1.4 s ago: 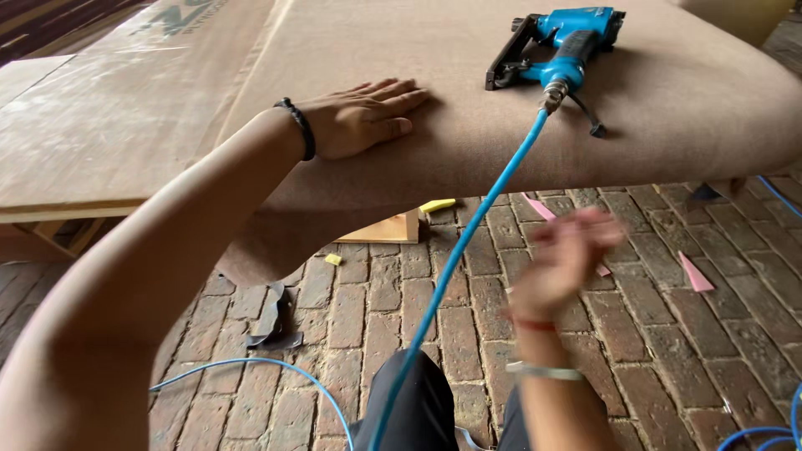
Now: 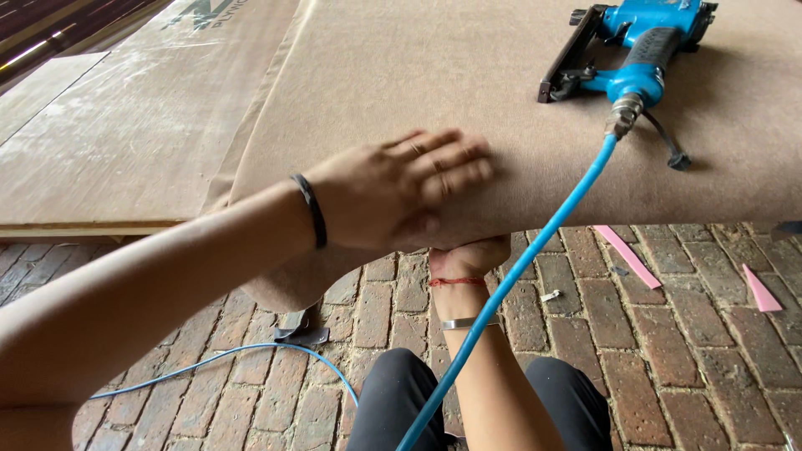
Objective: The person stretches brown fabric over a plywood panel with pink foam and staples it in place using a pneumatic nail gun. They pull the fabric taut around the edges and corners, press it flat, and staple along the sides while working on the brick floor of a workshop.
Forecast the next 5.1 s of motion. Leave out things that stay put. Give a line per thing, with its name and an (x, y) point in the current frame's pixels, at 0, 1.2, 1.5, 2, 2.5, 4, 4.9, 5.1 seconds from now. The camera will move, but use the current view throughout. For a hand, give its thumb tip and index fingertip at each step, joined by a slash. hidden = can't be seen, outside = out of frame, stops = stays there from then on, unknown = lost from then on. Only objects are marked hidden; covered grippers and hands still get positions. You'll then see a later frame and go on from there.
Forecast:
blue pneumatic staple gun with hose: (633, 53) (633, 53) (633, 53) (633, 53) (593, 60) (569, 363) (523, 308) (484, 310)
brown upholstery fabric: (501, 119) (523, 113) (500, 113) (498, 108) (487, 114) (513, 153) (524, 135) (457, 94)
left hand: (433, 218)/(480, 165) (455, 190)/(450, 185) (458, 185)/(453, 177) (468, 190)/(464, 184) (465, 193)/(462, 194) (530, 224)/(526, 214) (505, 179)/(510, 177) (439, 261)/(445, 259)
right hand: (504, 205)/(488, 170) (614, 255)/(577, 260) (720, 152)/(724, 129) (495, 187)/(528, 143) (591, 52)/(695, 15) (579, 356)/(570, 359) (526, 291)/(514, 295) (496, 285)/(492, 303)

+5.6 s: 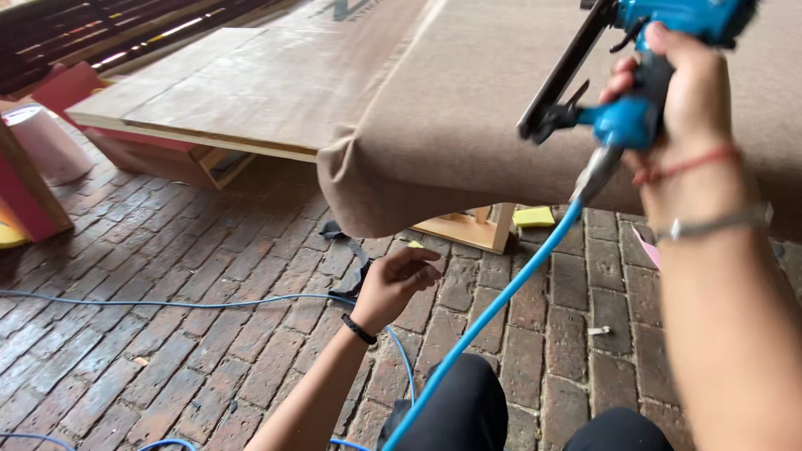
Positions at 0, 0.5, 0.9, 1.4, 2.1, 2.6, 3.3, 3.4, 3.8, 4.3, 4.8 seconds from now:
blue pneumatic staple gun with hose: (633, 63) (527, 78) (519, 76) (515, 79) (450, 10) outside outside outside outside (443, 23) (397, 50)
brown upholstery fabric: (539, 106) (539, 106) (539, 106) (474, 108) (531, 113) (541, 117) (449, 110) (462, 120) (460, 116) (488, 96) (528, 88)
left hand: (428, 273)/(433, 261) (394, 261)/(397, 250) (338, 192)/(341, 177) (332, 152)/(340, 148) (358, 173)/(352, 172) (365, 165)/(348, 176) (297, 125)/(290, 119) (342, 98)/(333, 85) (381, 136)/(334, 121) (361, 150)/(338, 131) (366, 158)/(344, 136)
right hand: (656, 22)/(637, 48) (531, 70)/(554, 97) (522, 76)/(552, 93) (550, 108)/(541, 117) (482, 107)/(525, 67) (405, 139)/(390, 110) (395, 130)/(354, 127) (405, 132)/(360, 132) (385, 131)/(354, 130) (474, 105)/(479, 63) (420, 100)/(439, 96)

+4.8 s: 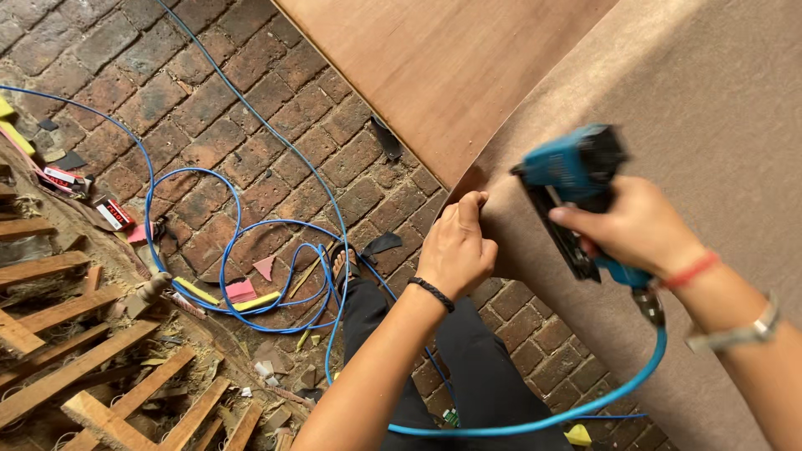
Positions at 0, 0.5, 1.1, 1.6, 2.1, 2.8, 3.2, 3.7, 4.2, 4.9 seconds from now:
blue pneumatic staple gun with hose: (583, 200) (550, 192) (516, 224) (548, 252) (671, 270) stops
brown upholstery fabric: (670, 207) (658, 198) (636, 207) (624, 224) (604, 193) (551, 218) (580, 229) (588, 234) (599, 238) (605, 233)
left hand: (482, 236)/(479, 194) (478, 232)/(475, 197) (452, 243)/(449, 231) (468, 249)/(450, 230) (442, 242)/(427, 235) (460, 249)/(453, 221) (473, 259)/(466, 239) (451, 224)/(437, 215) (449, 249)/(441, 234) (473, 247)/(469, 231)
right hand: (564, 217)/(582, 218) (539, 203)/(557, 210) (501, 237)/(522, 241) (519, 258)/(539, 268) (601, 279)/(630, 272) (464, 256)/(472, 237) (474, 252)/(476, 230) (465, 255)/(498, 241) (466, 258)/(494, 247) (482, 232)/(492, 218)

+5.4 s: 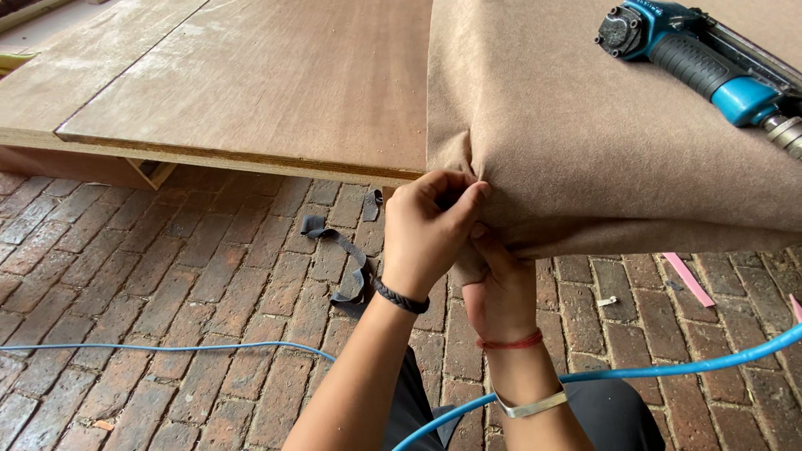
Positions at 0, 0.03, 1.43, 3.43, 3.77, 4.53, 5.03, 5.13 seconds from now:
blue pneumatic staple gun with hose: (702, 63) (702, 63) (702, 63) (702, 63) (702, 63) (702, 63) (669, 45) (670, 72)
brown upholstery fabric: (595, 138) (597, 137) (593, 124) (598, 108) (612, 133) (596, 130) (631, 114) (623, 123)
left hand: (484, 186)/(474, 184) (483, 185)/(474, 184) (442, 194)/(415, 201) (465, 209)/(458, 207) (475, 217)/(465, 216) (475, 200)/(456, 202) (477, 200)/(465, 206) (480, 200)/(468, 206)
right hand: (479, 233)/(484, 200) (478, 233)/(483, 202) (469, 225)/(483, 198) (474, 320)/(484, 306) (500, 165)/(483, 160) (552, 80)/(584, 41) (648, 87)/(710, 28) (648, 132)/(706, 66)

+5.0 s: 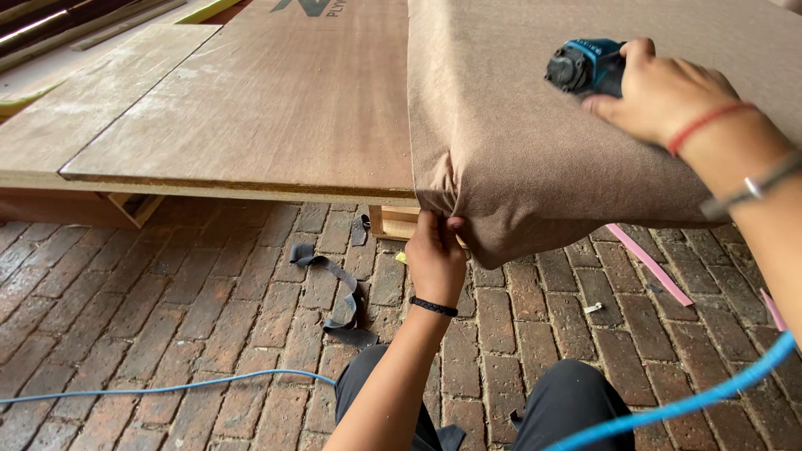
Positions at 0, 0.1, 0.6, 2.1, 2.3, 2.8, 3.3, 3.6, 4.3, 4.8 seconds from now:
blue pneumatic staple gun with hose: (608, 73) (608, 95) (596, 253) (446, 290) (449, 289) (456, 278) (542, 332) (574, 339) (500, 314) (497, 284)
brown upholstery fabric: (583, 132) (577, 139) (563, 138) (558, 128) (560, 131) (582, 130) (642, 133) (635, 120) (583, 133) (620, 118)
left hand: (457, 214)/(447, 221) (460, 214)/(449, 221) (456, 226)/(447, 224) (434, 202)/(437, 208) (434, 201)/(435, 210) (423, 208)/(418, 209) (504, 232)/(492, 207) (490, 232)/(494, 228) (496, 179)/(485, 147) (484, 152)/(464, 120)
right hand: (596, 108)/(640, 57) (598, 145)/(638, 89) (604, 274)/(594, 252) (463, 279)/(449, 268) (468, 278)/(446, 255) (470, 262)/(453, 259) (559, 328)/(549, 328) (586, 329)/(567, 306) (511, 320)/(491, 305) (502, 273)/(490, 271)

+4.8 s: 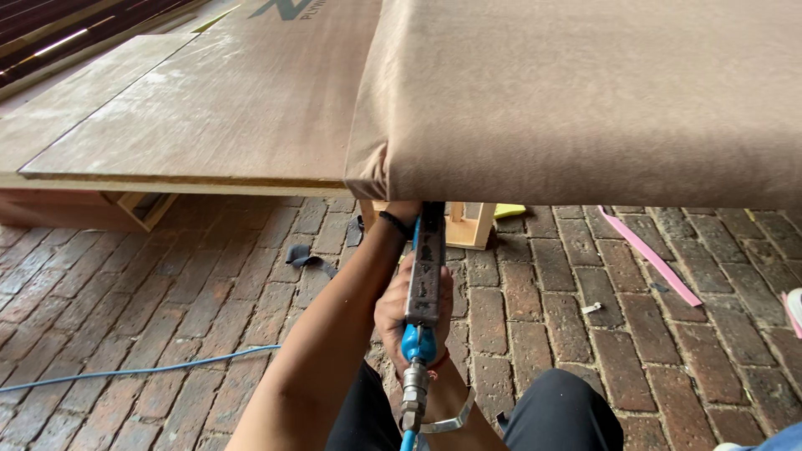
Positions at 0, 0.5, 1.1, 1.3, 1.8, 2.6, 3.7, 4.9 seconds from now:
blue pneumatic staple gun with hose: (426, 276) (521, 324) (515, 296) (512, 285) (488, 294) (468, 297) (604, 339) (742, 399)
brown upholstery fabric: (576, 103) (600, 113) (581, 119) (585, 119) (591, 105) (619, 105) (629, 122) (577, 101)
left hand: (440, 144)/(424, 112) (509, 230)/(512, 205) (500, 180)/(498, 158) (496, 178)/(497, 161) (479, 196)/(480, 176) (458, 223)/(459, 215) (570, 221)/(605, 149) outside
right hand: (449, 266)/(437, 265) (547, 321)/(524, 298) (540, 290)/(526, 281) (534, 279)/(520, 267) (517, 282)/(496, 267) (509, 287)/(475, 281) (640, 346)/(608, 326) (801, 422)/(754, 387)

